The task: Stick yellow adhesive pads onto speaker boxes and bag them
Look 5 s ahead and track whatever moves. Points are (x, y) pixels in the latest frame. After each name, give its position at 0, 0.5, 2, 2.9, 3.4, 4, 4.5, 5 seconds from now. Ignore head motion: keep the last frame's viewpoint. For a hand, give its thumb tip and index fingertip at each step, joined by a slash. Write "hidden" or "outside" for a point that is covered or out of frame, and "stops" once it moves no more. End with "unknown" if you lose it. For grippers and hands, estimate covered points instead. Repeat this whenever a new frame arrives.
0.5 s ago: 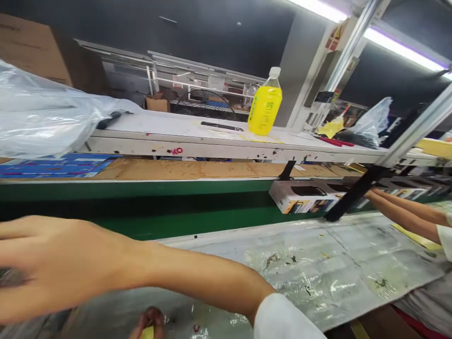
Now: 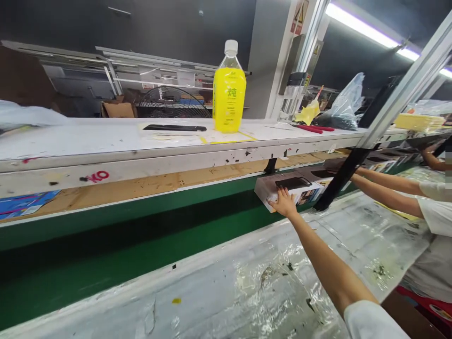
white speaker box: (291, 190) (264, 194) (229, 284) stops
yellow adhesive pad sheet: hidden (205, 272) hidden (213, 218) (207, 210) (207, 210) (139, 304) (145, 338)
right hand: (267, 200)/(272, 188) (228, 216)/(231, 204) outside/(338, 300) (239, 217)/(251, 201) (222, 225)/(214, 226) (216, 234)/(217, 243) (179, 294)/(183, 304) (190, 286)/(184, 293)

